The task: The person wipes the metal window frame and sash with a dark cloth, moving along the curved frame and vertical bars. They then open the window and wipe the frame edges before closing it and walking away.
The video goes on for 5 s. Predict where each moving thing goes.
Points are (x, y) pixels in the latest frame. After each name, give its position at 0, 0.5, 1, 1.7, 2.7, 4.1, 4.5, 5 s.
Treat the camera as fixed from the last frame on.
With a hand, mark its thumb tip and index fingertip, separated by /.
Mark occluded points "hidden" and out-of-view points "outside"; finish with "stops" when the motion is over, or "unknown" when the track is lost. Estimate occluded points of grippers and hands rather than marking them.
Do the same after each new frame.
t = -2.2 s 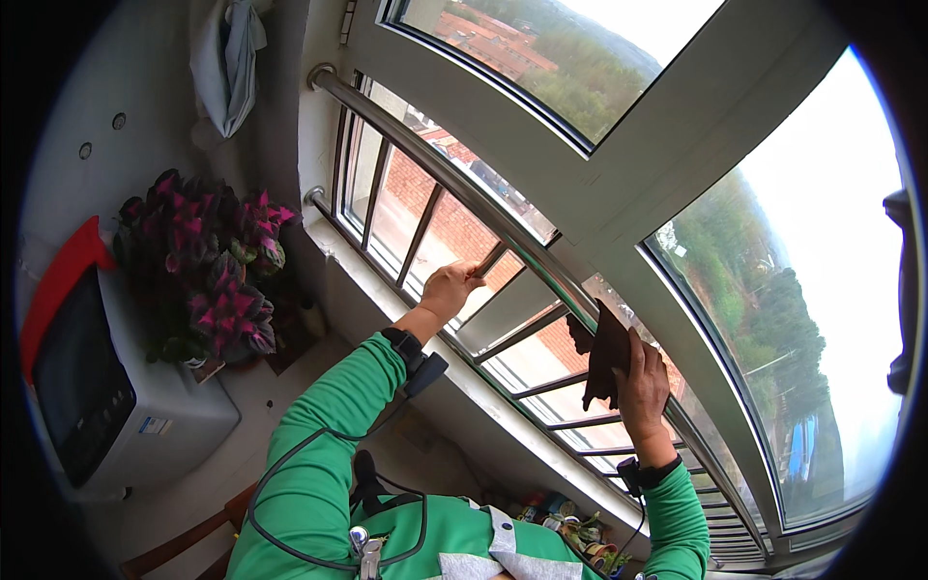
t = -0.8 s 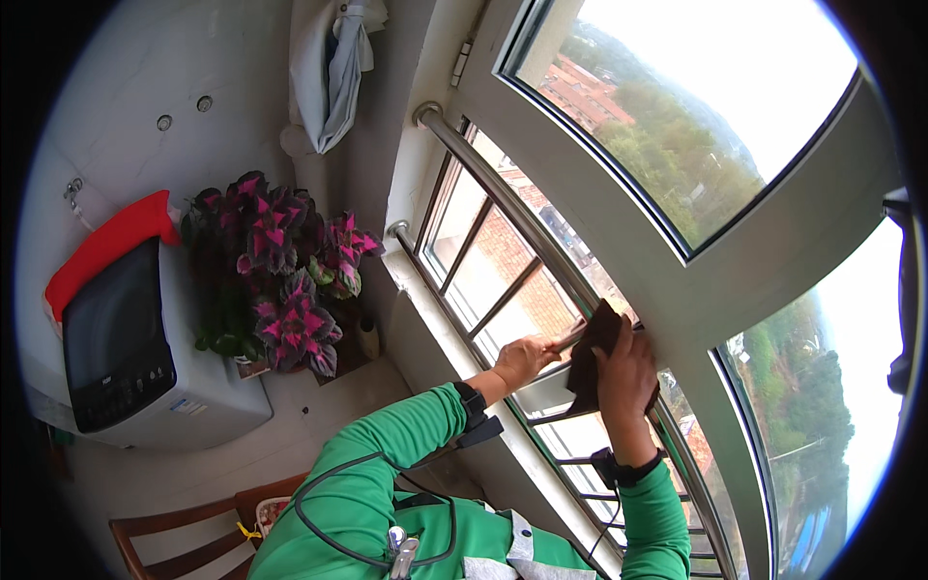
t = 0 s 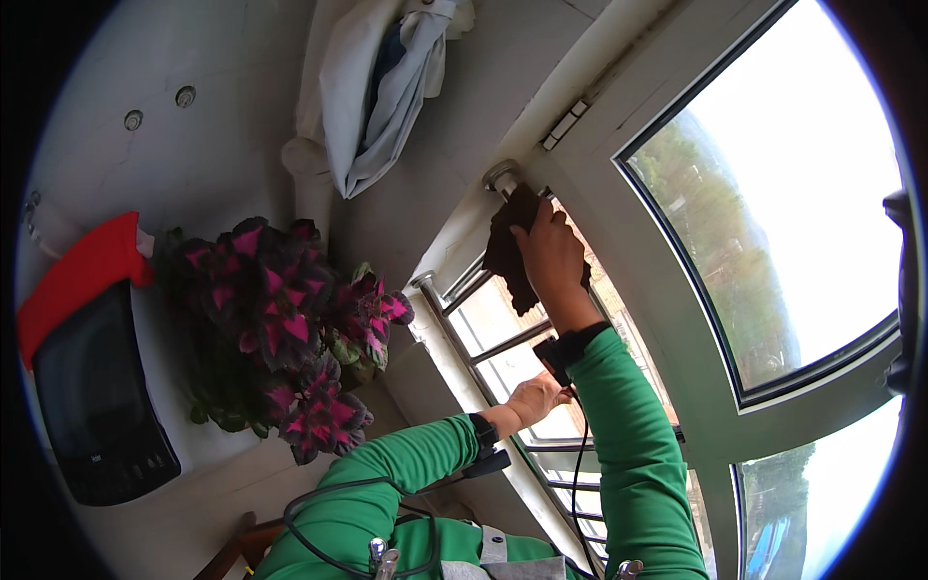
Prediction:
dark brown cloth: (512, 246) (506, 231) (634, 457) (560, 323) (593, 369) (606, 373) (660, 497) (656, 485)
left hand: (567, 400)/(563, 389) (566, 399)/(567, 391) (559, 391)/(557, 383) (564, 397)/(565, 385) (559, 389)/(555, 379) (538, 375)/(534, 366) stops
right hand: (513, 229)/(545, 212) (510, 223)/(537, 193) (641, 456)/(671, 426) (563, 309)/(598, 291) (599, 374)/(627, 335) (599, 389)/(633, 367) (655, 507)/(687, 488) (644, 490)/(680, 475)

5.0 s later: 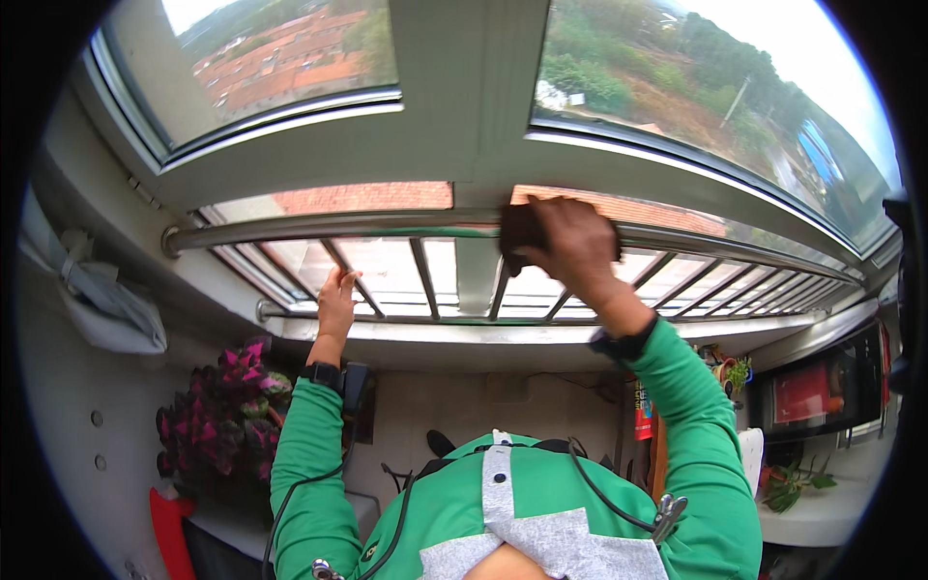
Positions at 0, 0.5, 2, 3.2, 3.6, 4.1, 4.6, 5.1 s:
dark brown cloth: (525, 235) (488, 231) (708, 257) (716, 339) (696, 334) (629, 322) (649, 307) (642, 312)
left hand: (352, 270)/(353, 270) (344, 271)/(344, 270) (325, 265)/(326, 263) (323, 261)/(324, 260) (430, 296)/(429, 307) (634, 301)/(624, 314) (638, 270)/(644, 273) (630, 274)/(631, 278)
right hand: (527, 251)/(532, 201) (498, 249)/(502, 201) (711, 260)/(727, 232) (751, 328)/(732, 314) (713, 333)/(701, 314) (641, 343)/(644, 323) (657, 335)/(626, 332) (671, 314)/(664, 288)

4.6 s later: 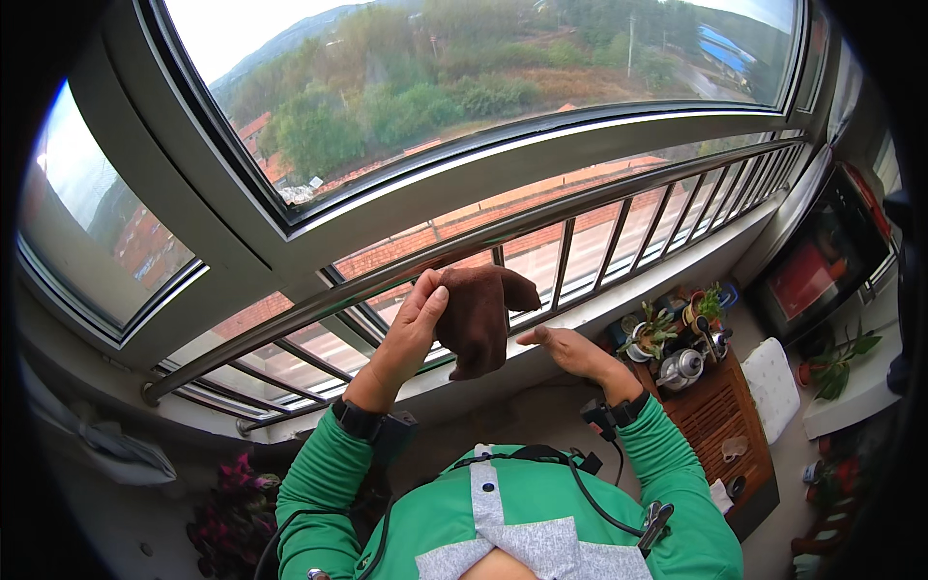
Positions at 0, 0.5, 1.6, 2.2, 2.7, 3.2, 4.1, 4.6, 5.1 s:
dark brown cloth: (478, 315) (481, 321) (427, 265) (419, 267) (419, 267) (425, 265) stops
hinged glass window sash: (102, 225) (102, 225) (102, 225) hidden (94, 173) (112, 174) (66, 186) (38, 321) hidden
left hand: (444, 289)/(460, 286) (438, 296)/(449, 297) (99, 87)/(93, 87) unknown
right hand: (532, 329)/(516, 336) (519, 308)/(511, 284) (443, 236)/(441, 224) (423, 231)/(422, 217) (425, 232)/(423, 218) (430, 230)/(428, 216) (431, 228)/(427, 215) (431, 224)/(429, 213) (434, 220)/(428, 210)

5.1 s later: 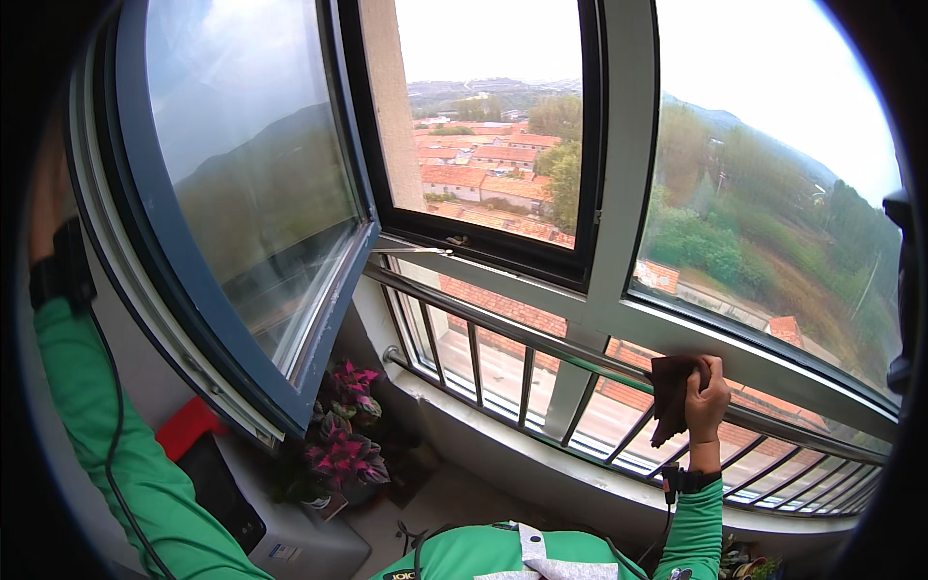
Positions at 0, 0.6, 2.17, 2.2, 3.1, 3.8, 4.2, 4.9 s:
dark brown cloth: (671, 394) (673, 396) (577, 409) (574, 401) (413, 254) (375, 120) (379, 147) (393, 198)
hinged glass window sash: (246, 174) (232, 199) (248, 257) stops
right hand: (698, 368)/(700, 358) (700, 370)/(701, 358) (608, 374)/(608, 362) (611, 372)/(611, 360) (663, 365)/(660, 363) (677, 374)/(673, 372) (680, 374)/(676, 373) (673, 372)/(668, 368)

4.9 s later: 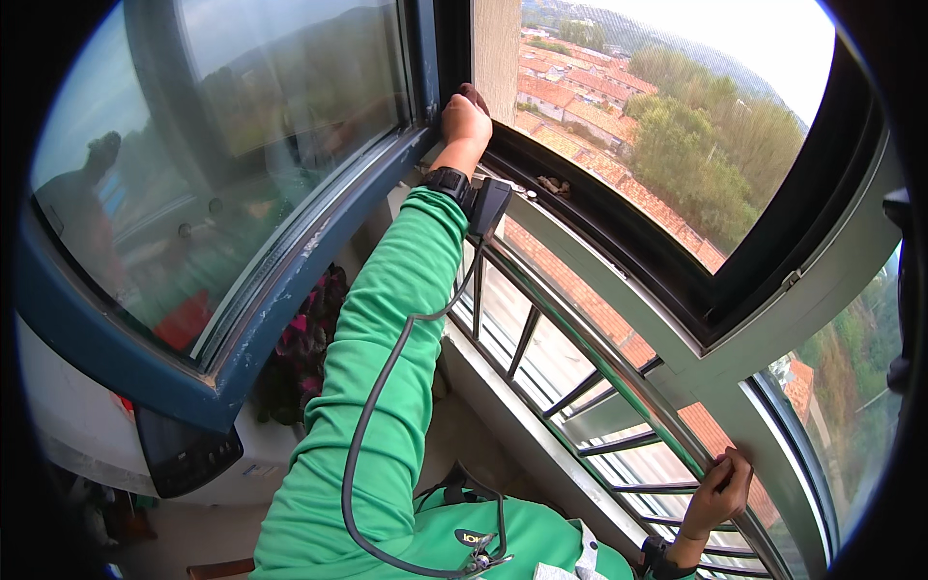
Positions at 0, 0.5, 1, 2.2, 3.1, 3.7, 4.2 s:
dark brown cloth: (473, 97) (496, 106) (455, 124) (514, 175) (503, 174) (551, 198) (473, 151)
left hand: (475, 98)/(467, 105) (507, 118)/(490, 113) (445, 92)/(431, 89) (571, 173)/(570, 170) (562, 171)/(551, 159) (514, 143)/(508, 141) (523, 135)/(509, 125)

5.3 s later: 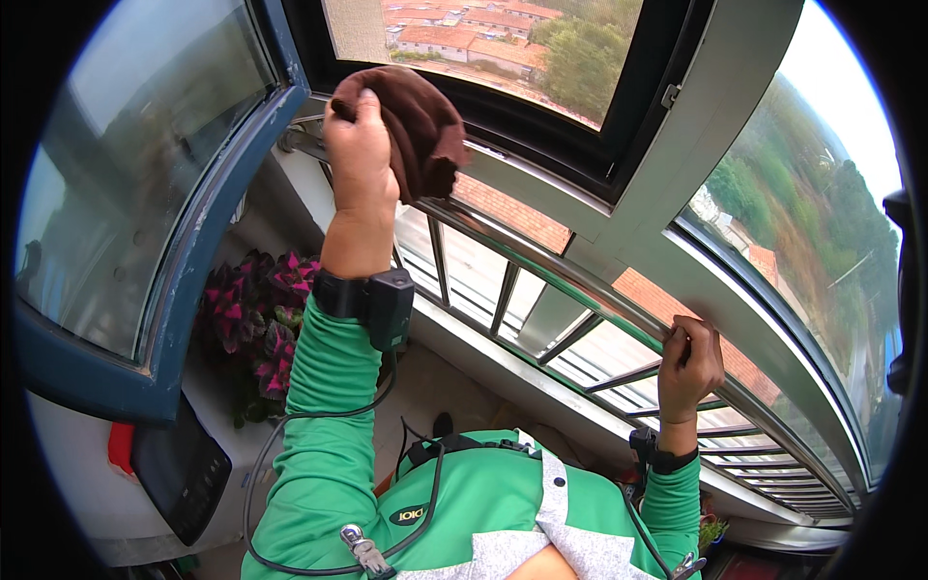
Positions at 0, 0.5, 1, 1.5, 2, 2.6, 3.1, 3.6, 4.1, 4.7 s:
dark brown cloth: (415, 128) (444, 133) (524, 99) (585, 112) (508, 121) (353, 161) (345, 165) (337, 76) (354, 67) (403, 79)
left hand: (365, 87)/(366, 80) (519, 132)/(513, 112) (509, 53)/(498, 51) (584, 152)/(601, 144) (477, 105)/(465, 103) (302, 130)/(329, 126) (293, 132)/(330, 125) (347, 71)/(329, 64) (332, 74)/(327, 71) (393, 77)/(387, 77)

